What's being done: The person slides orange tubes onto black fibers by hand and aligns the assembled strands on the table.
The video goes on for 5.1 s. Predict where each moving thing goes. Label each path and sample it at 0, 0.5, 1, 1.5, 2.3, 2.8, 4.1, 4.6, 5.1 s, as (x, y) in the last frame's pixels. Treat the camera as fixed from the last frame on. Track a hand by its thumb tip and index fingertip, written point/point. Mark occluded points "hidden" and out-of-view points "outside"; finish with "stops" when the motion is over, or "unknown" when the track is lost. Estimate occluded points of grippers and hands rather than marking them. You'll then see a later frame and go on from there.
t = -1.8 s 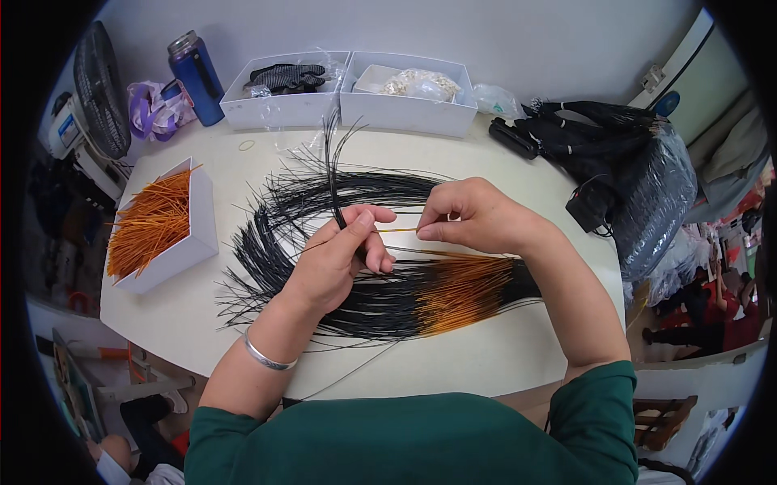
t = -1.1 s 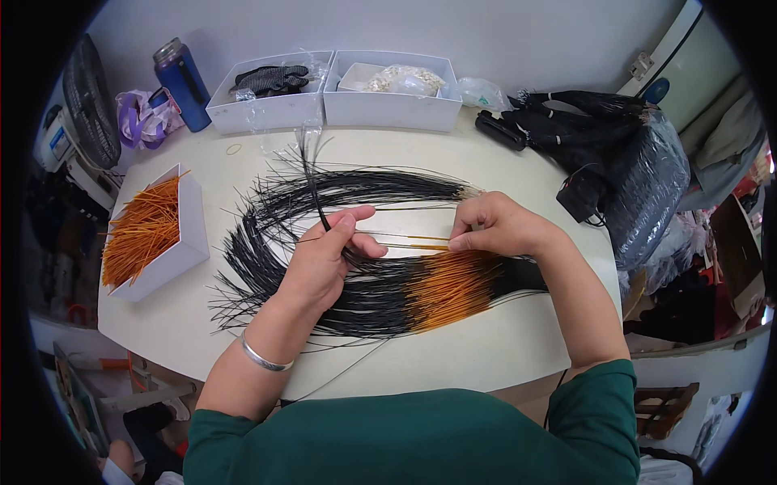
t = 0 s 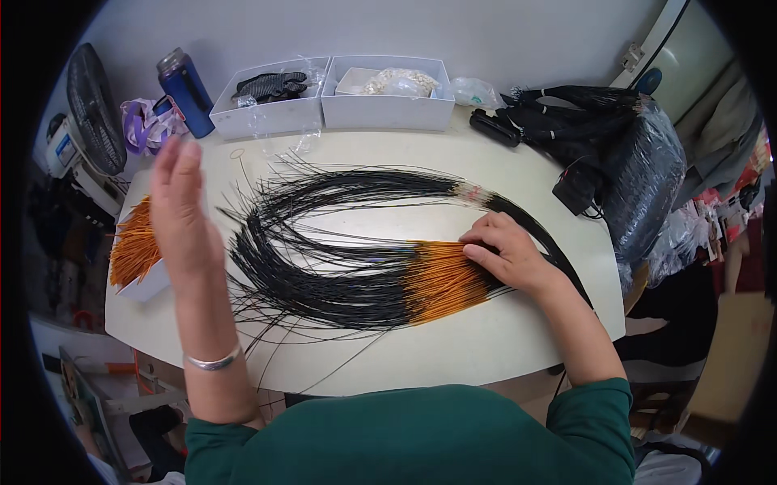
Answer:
left hand: (198, 150)/(192, 136) (353, 361)/(358, 303) (356, 327)/(355, 248) (371, 258)/(381, 247) (382, 248)/(381, 240) (389, 254)/(385, 245) (409, 237)/(400, 213) (412, 225)/(395, 198) (410, 232)/(402, 208)
right hand: (470, 251)/(468, 241) (468, 269)/(468, 251) (470, 274)/(467, 259) (462, 262)/(469, 263) (453, 248)/(455, 246) (485, 231)/(489, 226) (485, 232)/(498, 220) (468, 240)/(488, 229) (473, 214)/(481, 217)

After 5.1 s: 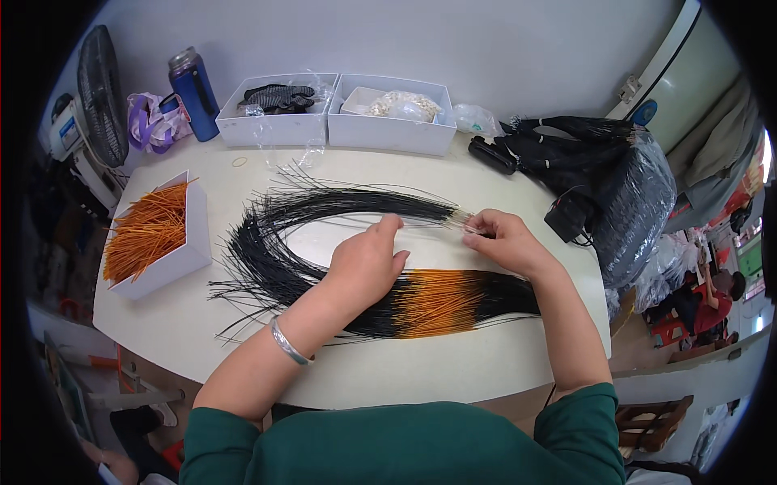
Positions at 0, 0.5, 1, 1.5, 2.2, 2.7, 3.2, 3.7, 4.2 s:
black fiber bundle with pale band: (410, 206) (411, 200) (411, 205) (402, 218) (400, 220) (314, 212) stops
small bunch of black fibers: hidden hidden (355, 160) (329, 168) (324, 169) (330, 174) (330, 173) (352, 173) (379, 137)
left hand: (403, 252)/(397, 229) (451, 232)/(449, 230) (335, 139)/(347, 145) (304, 155)/(321, 161) (295, 158)/(308, 163) (303, 159)/(318, 164) (289, 150)/(324, 164) (281, 152)/(318, 173) (333, 240)/(331, 235)
right hand: (466, 238)/(473, 241) (493, 220)/(488, 228) (470, 242)/(469, 243) (474, 242)/(474, 241) (485, 232)/(477, 217) (335, 179)/(347, 183) (348, 177)/(362, 188) (375, 160)/(386, 170) (393, 150)/(388, 175)

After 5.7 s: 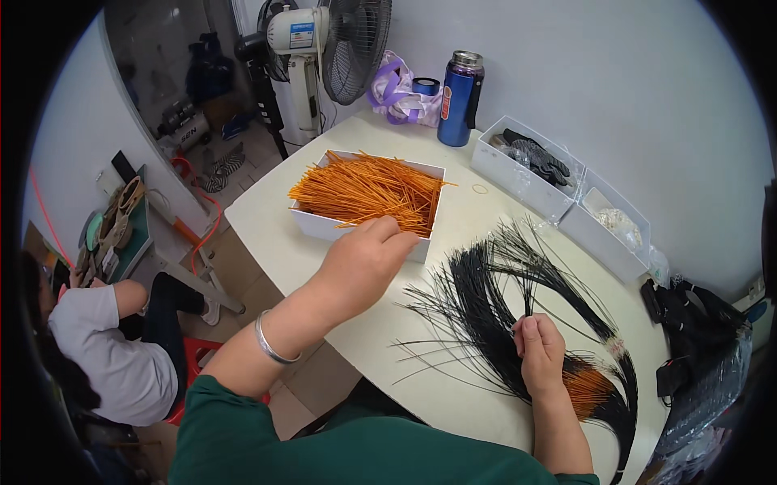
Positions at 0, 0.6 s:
left hand: (406, 249)/(413, 237) (372, 209)/(372, 204)

